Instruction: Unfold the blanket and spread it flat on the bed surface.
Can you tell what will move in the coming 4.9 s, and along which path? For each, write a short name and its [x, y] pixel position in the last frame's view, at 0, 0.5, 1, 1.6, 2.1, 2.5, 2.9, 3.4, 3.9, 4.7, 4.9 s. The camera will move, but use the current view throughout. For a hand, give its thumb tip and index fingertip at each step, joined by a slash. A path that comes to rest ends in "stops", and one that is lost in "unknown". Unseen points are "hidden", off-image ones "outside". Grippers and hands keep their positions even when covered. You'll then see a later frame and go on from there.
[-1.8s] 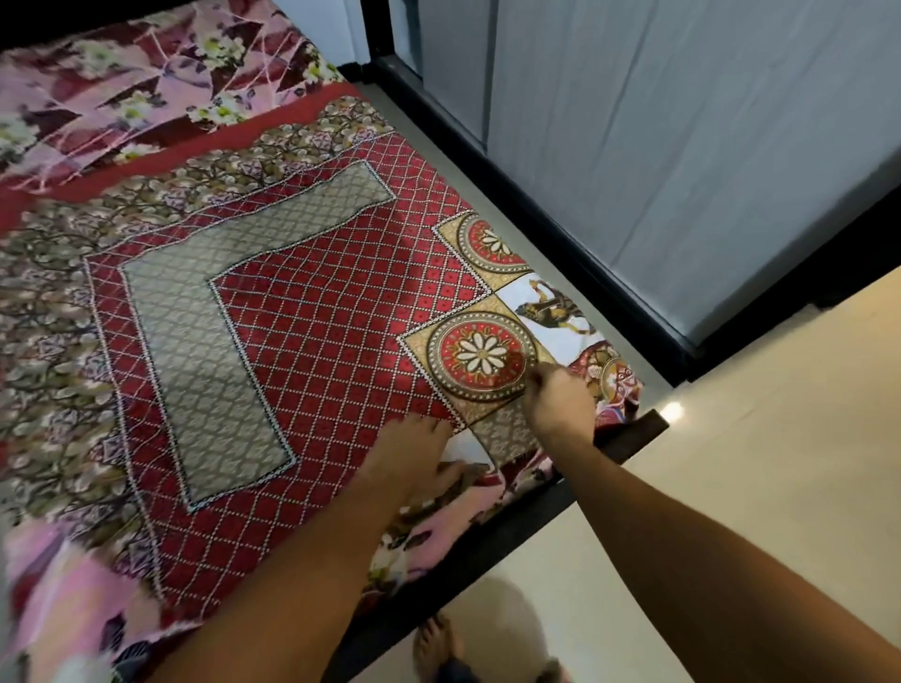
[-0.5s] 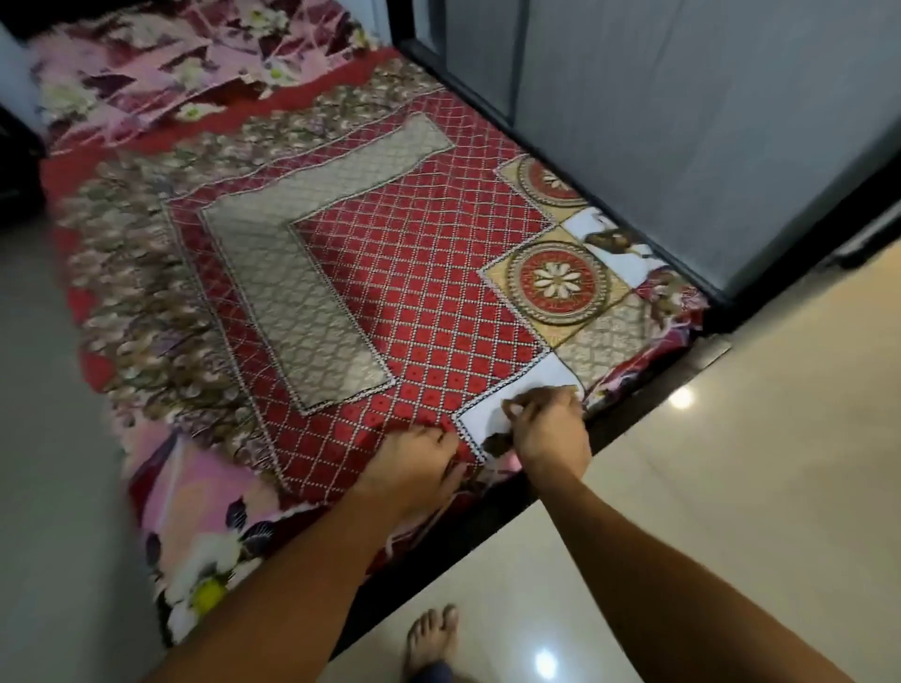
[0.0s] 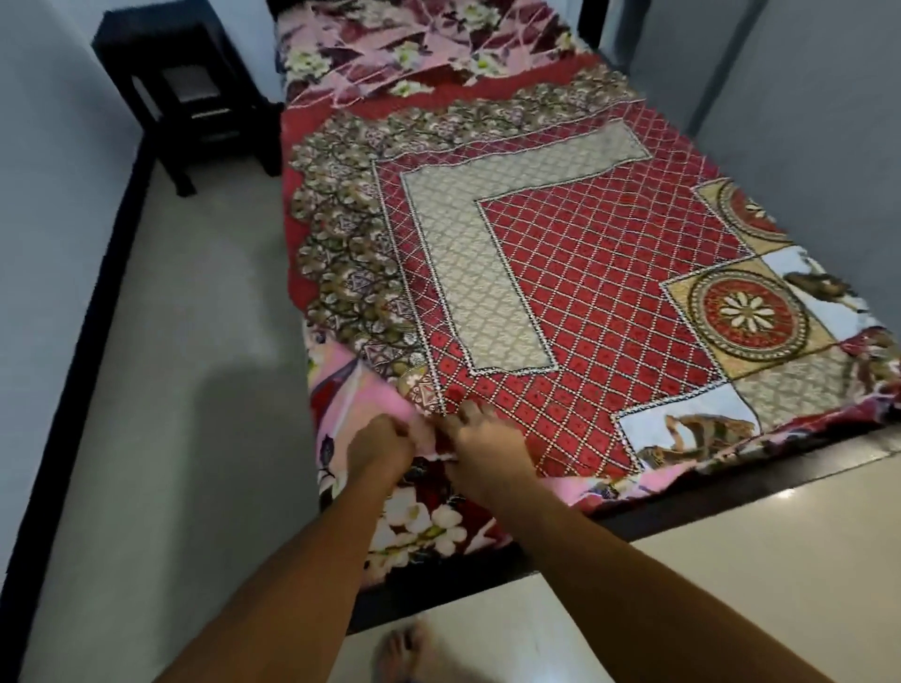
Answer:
red patterned blanket: [518, 246] [487, 237] [490, 237] [477, 238] [481, 235] [480, 240] [478, 242] [466, 254] [461, 258] [495, 256] [491, 254]
left hand: [407, 439]/[406, 436] [432, 387]/[458, 385] [408, 377]/[413, 378] [318, 442]/[330, 453] [378, 397]/[407, 420] [332, 401]/[408, 399] [317, 416]/[325, 430] [314, 447]/[318, 463] [316, 507]/[322, 523] [329, 554]/[314, 570] [329, 469]/[315, 456]
right hand: [450, 457]/[450, 419] [486, 407]/[475, 408] [493, 415]/[487, 412] [419, 459]/[466, 427] [484, 436]/[476, 445] [405, 437]/[419, 433] [409, 482]/[408, 469] [367, 543]/[380, 553] [355, 557]/[348, 481] [410, 574]/[383, 543] [467, 467]/[488, 451]

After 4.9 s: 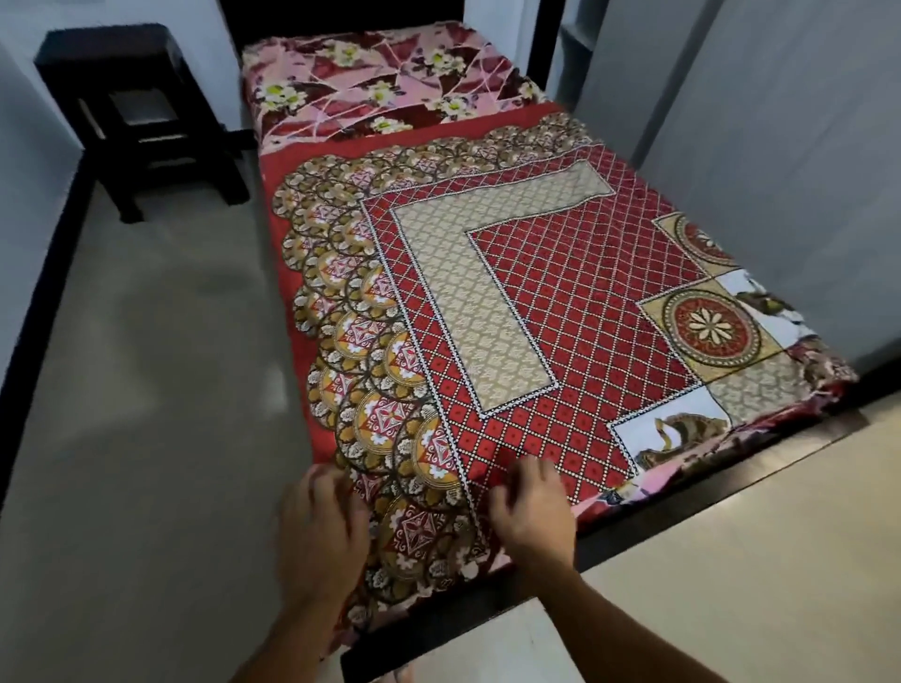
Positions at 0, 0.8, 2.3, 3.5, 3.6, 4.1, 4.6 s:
red patterned blanket: [507, 277] [507, 285] [519, 288] [520, 263] [503, 282] [507, 274] [507, 274]
left hand: [359, 497]/[339, 486] [531, 499]/[537, 450] [812, 416]/[801, 377] [836, 384]/[827, 349] [821, 392]/[815, 355] [824, 359]/[834, 339] [685, 309]/[650, 291]
right hand: [494, 483]/[511, 466] [638, 473]/[628, 491] [884, 356]/[853, 377] [864, 397]/[860, 405] [851, 399]/[859, 411] [837, 308]/[830, 309] [778, 280]/[766, 296]

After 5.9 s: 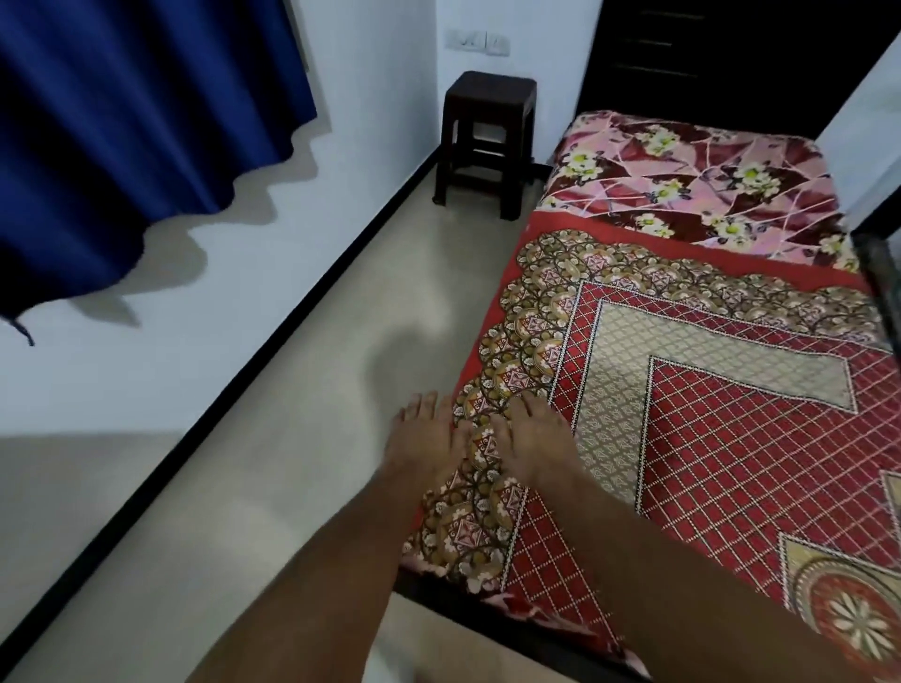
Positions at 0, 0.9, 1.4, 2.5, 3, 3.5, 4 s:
left hand: [467, 418]/[445, 391] [377, 285]/[381, 275] [424, 215]/[426, 211] [546, 167]/[546, 171] [555, 197]/[556, 200] [560, 217]/[562, 216] [562, 213]/[562, 214]
right hand: [496, 413]/[515, 395] [394, 304]/[441, 307] [440, 235]/[468, 259] [547, 168]/[548, 193] [523, 202]/[522, 210] [532, 209]/[535, 219] [539, 206]/[539, 216]

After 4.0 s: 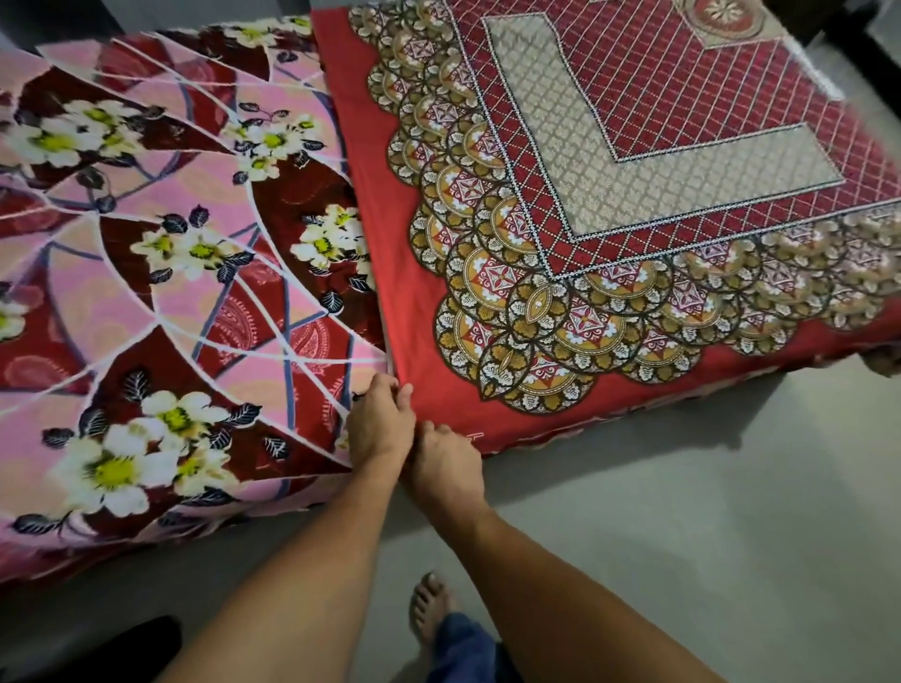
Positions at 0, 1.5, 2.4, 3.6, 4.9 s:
red patterned blanket: [679, 141] [653, 137] [643, 141] [615, 152] [663, 160]
left hand: [405, 383]/[397, 388] [644, 382]/[653, 327] [681, 365]/[682, 317] [831, 337]/[848, 304] [454, 129]/[434, 108]
right hand: [410, 442]/[422, 434] [713, 366]/[688, 381] [748, 380]/[737, 383] [894, 319]/[863, 324] [473, 149]/[481, 130]

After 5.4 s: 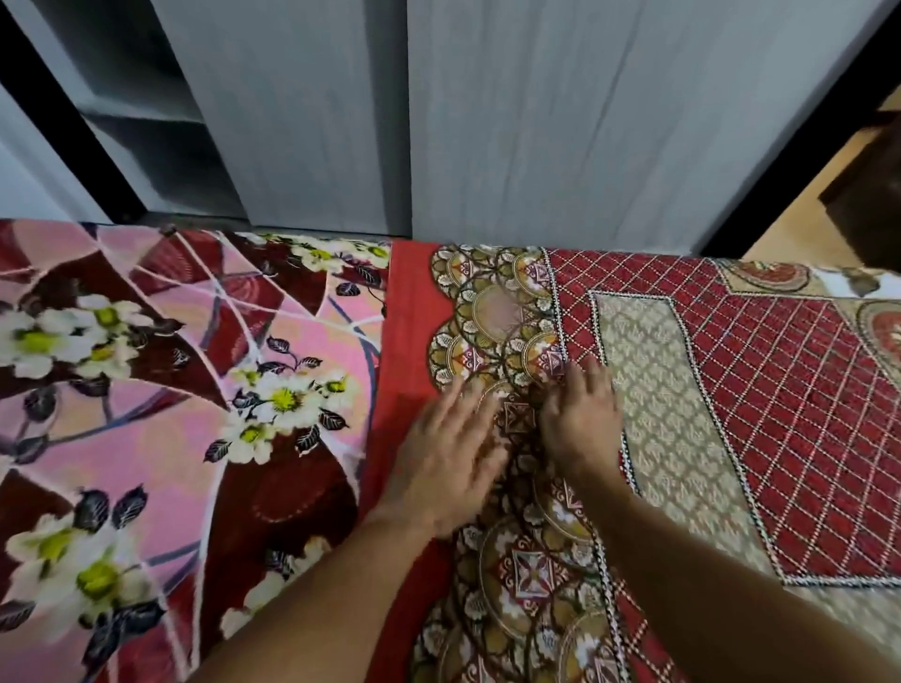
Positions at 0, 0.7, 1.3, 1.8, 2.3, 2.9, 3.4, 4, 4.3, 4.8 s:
left hand: [504, 445]/[495, 391] [425, 341]/[395, 313] [472, 360]/[454, 322] [575, 392]/[562, 343] [620, 558]/[602, 482] outside outside outside outside unknown
right hand: [554, 388]/[572, 360] [445, 279]/[460, 259] [557, 299]/[570, 282] [452, 559]/[442, 513] outside/[583, 638] outside outside outside outside unknown

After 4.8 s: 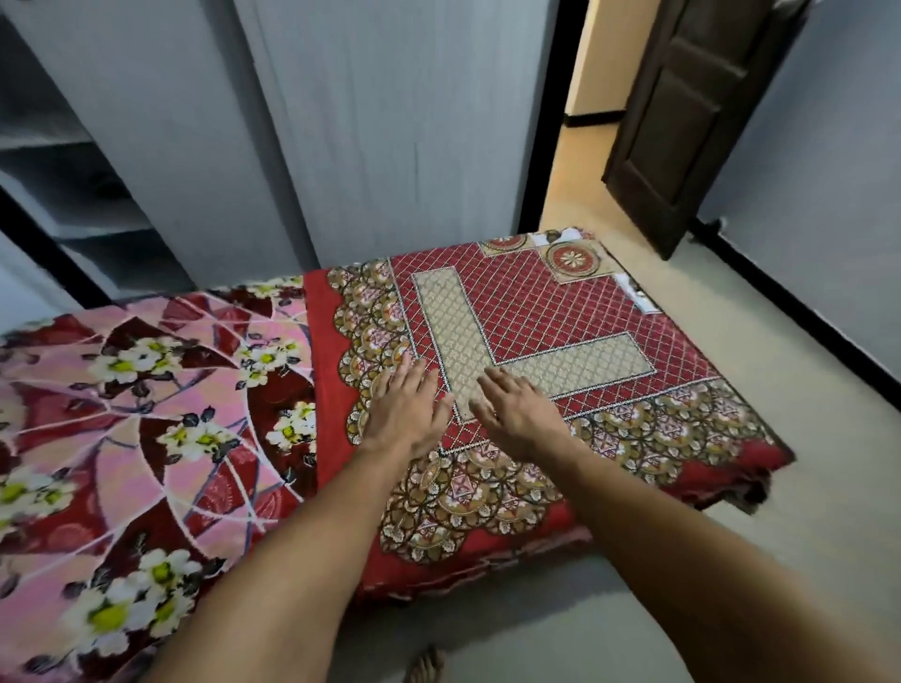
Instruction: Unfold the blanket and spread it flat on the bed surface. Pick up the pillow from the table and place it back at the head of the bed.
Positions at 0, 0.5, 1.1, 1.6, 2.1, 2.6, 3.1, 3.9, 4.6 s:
left hand: [449, 389]/[434, 364] [595, 260]/[578, 239] outside outside outside outside outside outside outside
right hand: [472, 399]/[480, 368] [650, 259]/[671, 248] outside outside outside outside outside outside outside

